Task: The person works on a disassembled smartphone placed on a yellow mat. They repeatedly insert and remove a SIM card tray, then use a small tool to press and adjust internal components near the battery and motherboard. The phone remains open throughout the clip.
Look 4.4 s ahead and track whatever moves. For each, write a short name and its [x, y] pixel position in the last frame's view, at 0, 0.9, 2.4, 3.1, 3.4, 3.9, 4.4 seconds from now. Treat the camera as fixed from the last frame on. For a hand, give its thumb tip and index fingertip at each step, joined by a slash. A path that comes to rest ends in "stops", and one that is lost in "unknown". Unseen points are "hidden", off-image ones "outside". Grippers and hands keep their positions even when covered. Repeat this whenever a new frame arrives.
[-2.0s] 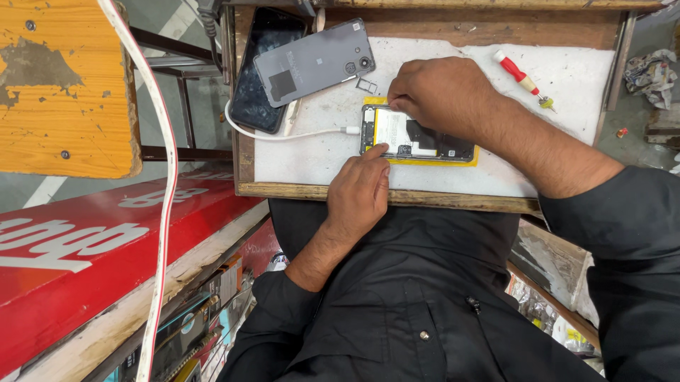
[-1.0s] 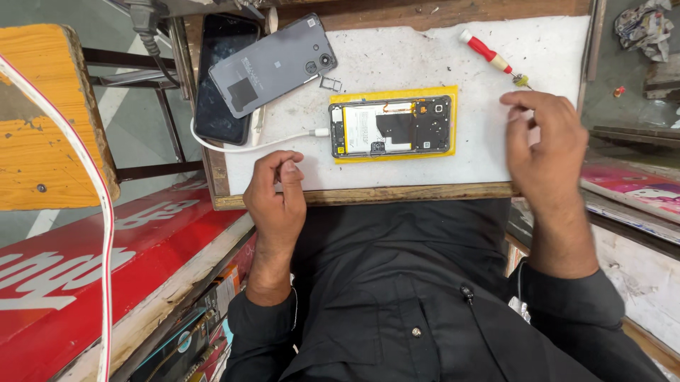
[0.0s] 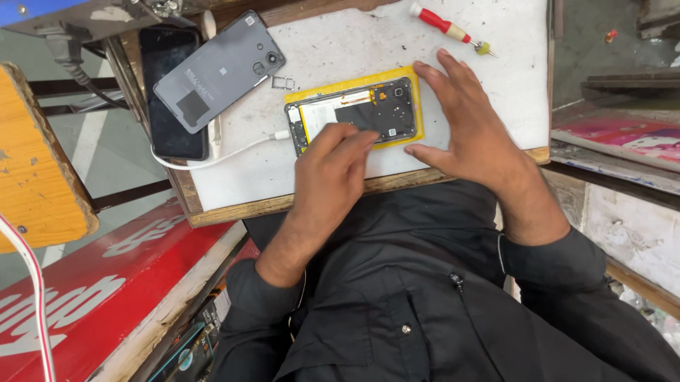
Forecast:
open smartphone: [351, 115] [344, 110] [352, 118] [340, 120] [338, 118] [333, 123] [362, 126]
white charging cable: [212, 162] [212, 162] [212, 162] [210, 161] [181, 182] [146, 219] [141, 230]
left hand: [366, 146]/[371, 135] [399, 139]/[409, 125] [282, 176]/[280, 164] [203, 181]/[203, 174] [143, 205]/[142, 199] [123, 229]/[124, 222] [213, 234]/[205, 226]
right hand: [413, 153]/[422, 70] [403, 144]/[428, 63] [389, 152]/[380, 91] [356, 153]/[309, 91] [350, 152]/[307, 93] [313, 123]/[309, 90] [363, 117]/[360, 97]

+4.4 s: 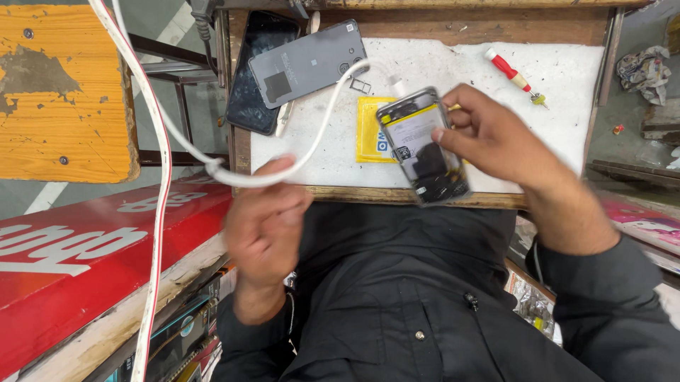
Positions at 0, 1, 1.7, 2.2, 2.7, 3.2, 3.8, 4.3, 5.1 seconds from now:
open smartphone: [423, 146] [416, 141] [402, 127] stops
white charging cable: [260, 180] [434, 97] stops
left hand: [293, 205]/[289, 196] [377, 103]/[375, 101] [452, 160]/[460, 154] [455, 159]/[462, 151] [458, 158]/[465, 149] [455, 155]/[458, 148] [455, 154]/[459, 147] [453, 155]/[457, 148] [456, 156]/[463, 148]
right hand: [435, 137]/[435, 119] [463, 200]/[438, 183] [453, 181]/[471, 118] [451, 178]/[472, 118] stops

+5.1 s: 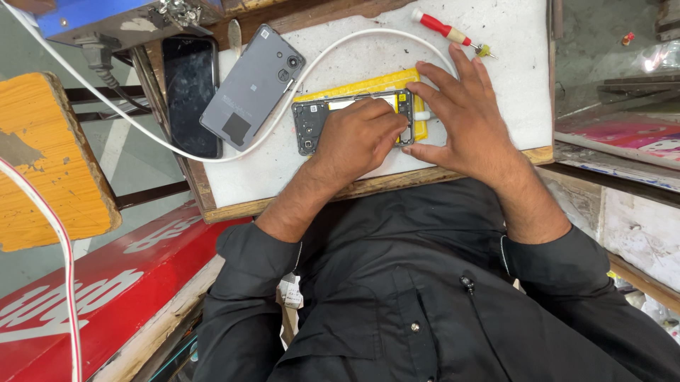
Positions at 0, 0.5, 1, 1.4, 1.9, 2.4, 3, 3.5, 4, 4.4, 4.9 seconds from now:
left hand: [403, 131]/[407, 122] [401, 129]/[402, 121] [403, 130]/[404, 122] [399, 124]/[402, 116] [403, 132]/[409, 122] [394, 122]/[400, 112] [401, 127]/[403, 120] [400, 116]/[402, 108] [400, 111]/[400, 102] [385, 135]/[384, 124] [385, 134]/[383, 122]
right hand: [407, 152]/[411, 85] [407, 154]/[411, 89] [408, 155]/[411, 90] [406, 155]/[408, 90] [409, 152]/[412, 86] [406, 155]/[408, 92] [408, 155]/[410, 92] [407, 153]/[410, 89] [411, 151]/[412, 87] [415, 120]/[410, 92] [411, 110]/[409, 90]

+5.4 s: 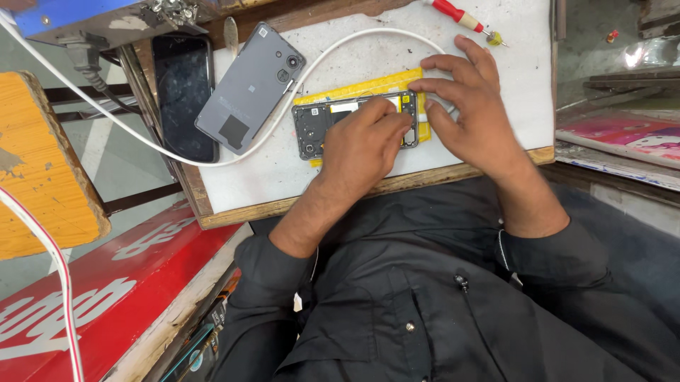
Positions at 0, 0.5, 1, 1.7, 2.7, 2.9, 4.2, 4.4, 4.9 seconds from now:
open smartphone: [344, 115] [335, 117] [332, 120] [332, 123] [327, 122] stops
left hand: [405, 131]/[408, 122] [409, 121]/[413, 111] [407, 128]/[416, 121] [405, 128]/[409, 120] [408, 122]/[416, 112] [403, 113]/[407, 107] [402, 117]/[406, 109] stops
right hand: [430, 107]/[414, 88] [415, 156]/[411, 89] stops

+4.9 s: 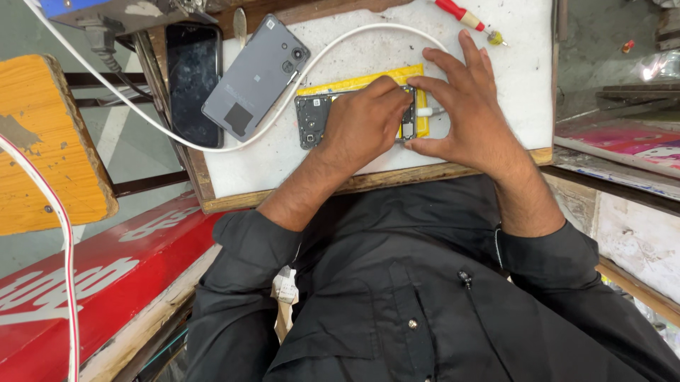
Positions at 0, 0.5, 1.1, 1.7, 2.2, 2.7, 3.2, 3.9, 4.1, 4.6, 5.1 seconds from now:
left hand: [405, 109]/[411, 100] [403, 102]/[411, 92] [394, 104]/[394, 84] [401, 95]/[399, 86] [404, 97]/[413, 87] [403, 101]/[421, 89] [402, 97]/[414, 85] [407, 96]/[414, 88] [403, 99]/[417, 87] [401, 103]/[415, 94] [406, 98]/[415, 84]
right hand: [411, 147]/[412, 85] [409, 146]/[412, 84] [422, 107]/[420, 77] [428, 94]/[439, 57] [407, 147]/[419, 76] [407, 144]/[420, 76] [404, 146]/[417, 79] stops

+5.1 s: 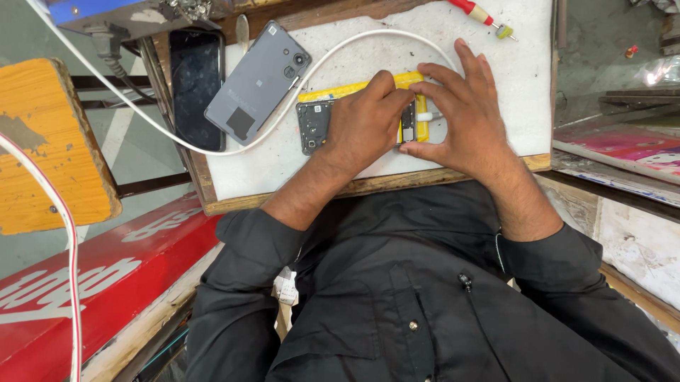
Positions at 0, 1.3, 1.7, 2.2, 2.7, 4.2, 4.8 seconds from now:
open smartphone: [324, 119] [322, 121] [323, 121] [324, 122] [327, 123] [357, 125] [347, 121]
left hand: [403, 108]/[411, 95] [405, 104]/[409, 94] [407, 105]/[410, 94] [406, 104]/[409, 97] [406, 104]/[405, 100] [372, 167]/[369, 160] [291, 180]/[286, 171]
right hand: [400, 153]/[413, 91] [401, 153]/[414, 90] [401, 153]/[415, 90] [402, 153]/[415, 90] [402, 153]/[414, 94] [489, 69]/[481, 54] [360, 158]/[341, 107]

